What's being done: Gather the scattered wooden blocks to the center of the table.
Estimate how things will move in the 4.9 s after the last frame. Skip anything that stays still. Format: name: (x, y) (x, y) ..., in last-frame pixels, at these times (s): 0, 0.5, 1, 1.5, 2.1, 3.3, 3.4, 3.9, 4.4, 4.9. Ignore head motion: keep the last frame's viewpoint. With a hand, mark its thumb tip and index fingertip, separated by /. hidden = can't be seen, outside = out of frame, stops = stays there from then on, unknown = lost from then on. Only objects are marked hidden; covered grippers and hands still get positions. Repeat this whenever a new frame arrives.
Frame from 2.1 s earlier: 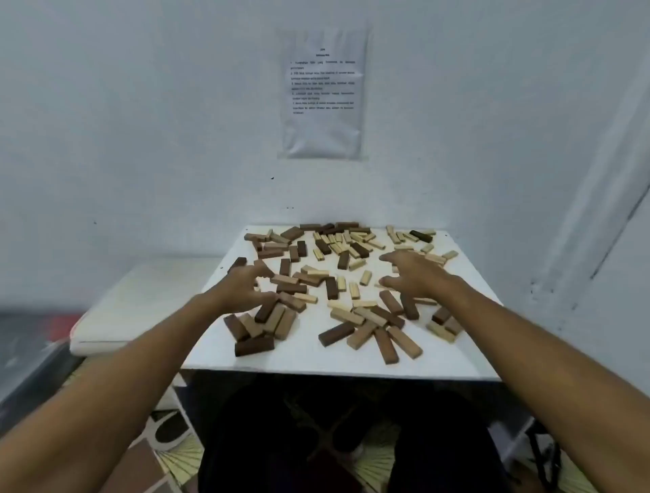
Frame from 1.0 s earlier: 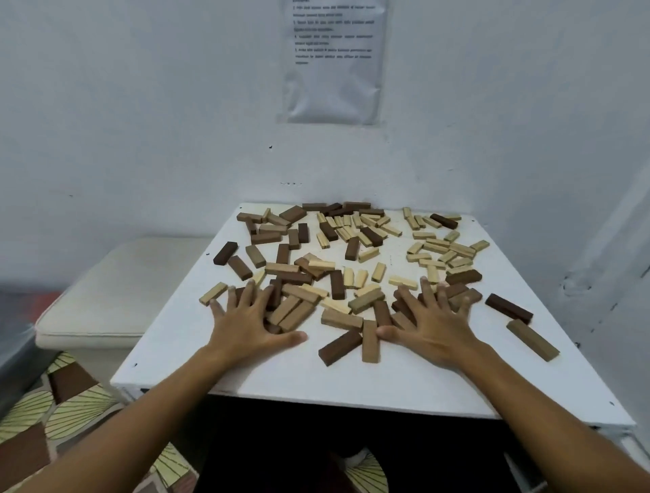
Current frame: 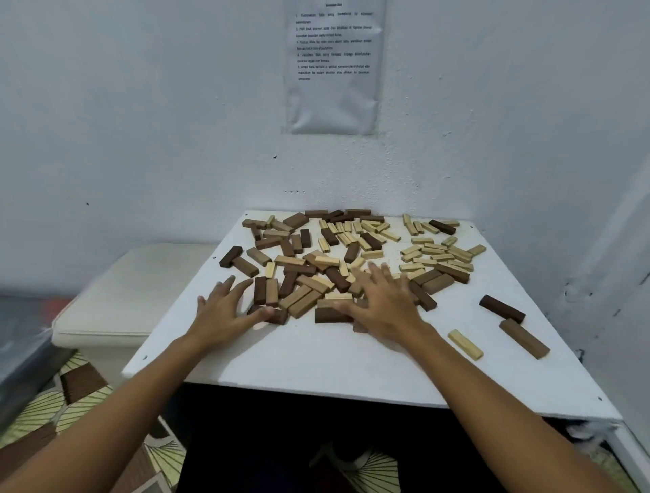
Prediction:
pile of wooden blocks: (340, 262) (355, 263) (348, 257) (347, 257) (354, 273) (353, 259) (353, 264) (356, 272) stops
left hand: (268, 309)/(252, 278) (315, 326)/(285, 282) (321, 307)/(294, 269) (276, 243)/(252, 241) (283, 224)/(264, 221) (332, 212)/(327, 213) (322, 215)/(311, 213) (278, 227)/(261, 225) (328, 232)/(315, 226) (311, 245)/(297, 232)
right hand: (334, 301)/(353, 264) (428, 315)/(449, 292) (363, 314)/(377, 275) (404, 238)/(416, 232) (428, 222)/(445, 219) (340, 216)/(351, 219) (344, 215)/(350, 213) (438, 232)/(456, 233) (375, 236)/(385, 223) (424, 247)/(434, 235)

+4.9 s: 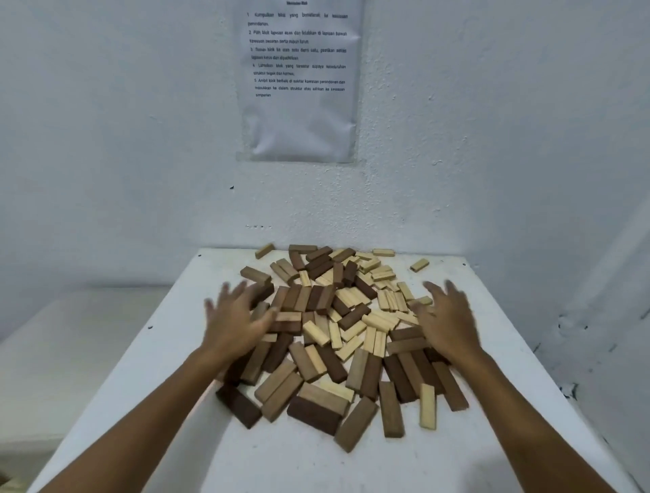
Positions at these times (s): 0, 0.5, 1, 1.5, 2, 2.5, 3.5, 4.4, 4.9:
pile of wooden blocks: (340, 330) (343, 323) (337, 321) (334, 308) (330, 310) (331, 289) (330, 275) (329, 276) (335, 283)
left hand: (277, 304)/(260, 281) (326, 322)/(317, 300) (318, 365)/(317, 315) (318, 388)/(309, 340) (306, 424)/(308, 349) (311, 348)/(303, 304) (322, 280)/(309, 279) (308, 309)/(296, 278) (249, 265)/(220, 262)
right hand: (414, 299)/(425, 281) (378, 314)/(385, 301) (346, 355)/(340, 304) (351, 321)/(356, 305) (363, 461)/(335, 363) (337, 354)/(338, 315) (319, 298)/(330, 279) (337, 307)/(343, 264) (403, 256)/(423, 250)

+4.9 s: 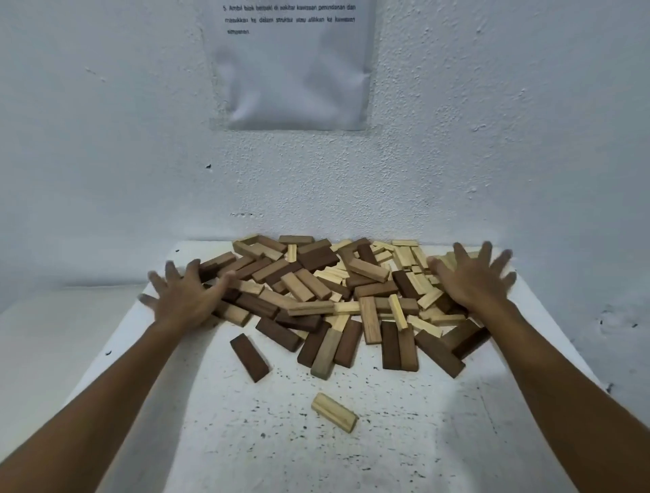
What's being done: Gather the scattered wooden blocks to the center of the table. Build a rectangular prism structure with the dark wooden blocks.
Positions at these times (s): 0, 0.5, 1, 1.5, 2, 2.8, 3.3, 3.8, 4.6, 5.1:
light wooden block: (334, 412) (334, 412) (334, 412) (334, 412) (329, 399) (329, 341) (329, 341) (329, 341) (334, 436) (338, 379)
three wooden blocks, two dark and one tan: hidden hidden hidden hidden hidden hidden hidden (323, 359) (319, 465) (326, 459)
left hand: (234, 274)/(199, 266) (291, 281)/(286, 262) (265, 320)/(242, 291) (323, 307)/(320, 275) (327, 413)/(325, 308) (310, 317)/(301, 290) (286, 268)/(286, 270) (292, 380)/(287, 338) outside/(311, 459) outside/(309, 442)
right hand: (429, 259)/(454, 249) (372, 264)/(374, 247) (422, 311)/(444, 289) (356, 252)/(360, 244) (350, 408)/(341, 306) (365, 249)/(371, 232) (375, 262)/(385, 247) (348, 375)/(341, 341) outside/(323, 463) outside/(329, 399)

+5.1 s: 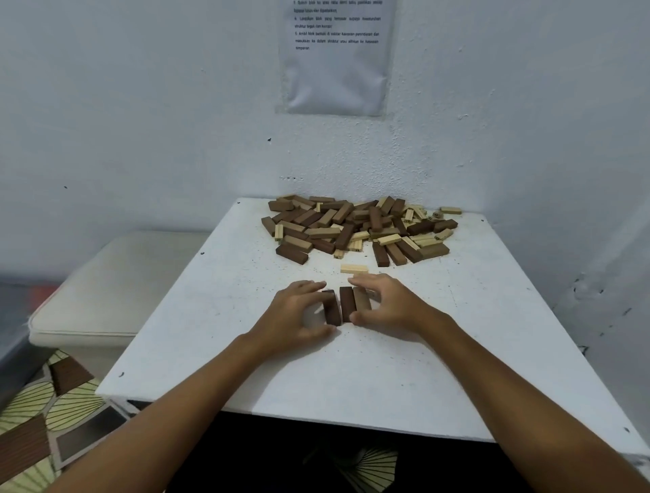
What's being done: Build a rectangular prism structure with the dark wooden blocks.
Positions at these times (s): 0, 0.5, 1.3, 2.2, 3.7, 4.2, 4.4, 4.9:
three wooden blocks, two dark and one tan: (346, 304) (346, 317) (340, 350) (342, 334) (363, 351) stops
three dark brown wooden blocks: (396, 253) (396, 253) (396, 253) (396, 253) (410, 334) (409, 326) (410, 325) (414, 320)
left hand: (337, 328)/(336, 294) (345, 349)/(343, 275) (333, 370)/(339, 298) (340, 357)/(339, 300) (407, 346)/(415, 315) (405, 341)/(419, 306) (420, 356)/(428, 296) (410, 338)/(436, 269)
right hand: (348, 316)/(349, 277) (352, 346)/(350, 286) (341, 375)/(343, 301) (339, 354)/(343, 299) (421, 351)/(413, 317) (421, 352)/(418, 321) (433, 339)/(421, 322) (426, 337)/(424, 319)

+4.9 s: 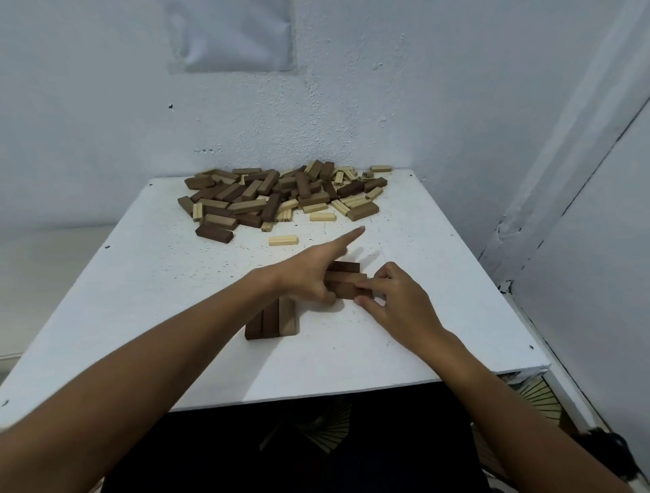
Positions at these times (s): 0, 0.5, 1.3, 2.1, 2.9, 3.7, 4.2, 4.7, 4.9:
three dark brown wooden blocks: (346, 282) (345, 281) (346, 279) (346, 278) (345, 279) (307, 279) (270, 306) stops
left hand: (340, 300)/(360, 227) (302, 226)/(318, 222) (302, 239)/(310, 235) (333, 297)/(336, 258) (332, 296)/(335, 261) (294, 300)/(295, 258) (258, 330)/(260, 285) (257, 332)/(260, 290) (256, 333)/(259, 290)
right hand: (356, 296)/(354, 279) (383, 242)/(373, 233) (384, 237)/(384, 227) (357, 300)/(356, 248) (355, 301)/(356, 255) (319, 296)/(314, 251) (281, 328)/(276, 275) stops

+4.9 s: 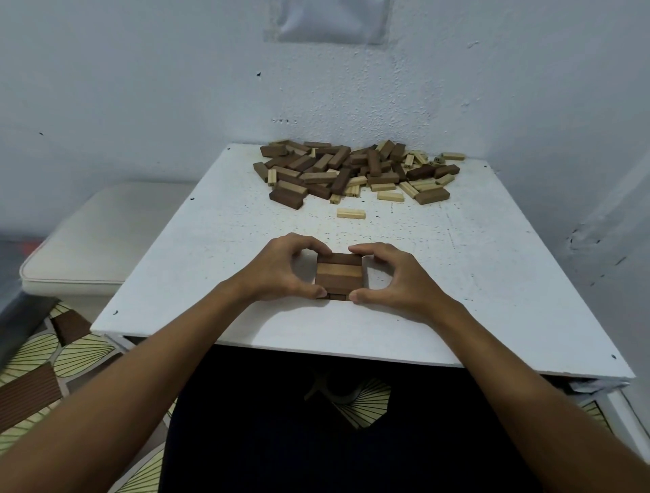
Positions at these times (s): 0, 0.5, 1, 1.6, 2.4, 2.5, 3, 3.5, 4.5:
three wooden blocks, dark with tan middle: hidden hidden hidden (310, 195) (293, 211) (284, 213) stops
left hand: (327, 292)/(333, 253) (326, 292)/(333, 254) (315, 235)/(310, 217) (307, 213)/(300, 200) (273, 227)/(279, 220) (262, 228)/(267, 219) (294, 230)/(280, 220) (286, 232)/(279, 202) (289, 229)/(282, 188)
right hand: (349, 295)/(348, 246) (348, 297)/(348, 242) (361, 238)/(361, 216) (320, 192)/(318, 167) (302, 209)/(296, 201) (291, 215)/(288, 206) (302, 231)/(286, 196) (305, 228)/(291, 199) (299, 231)/(285, 189)

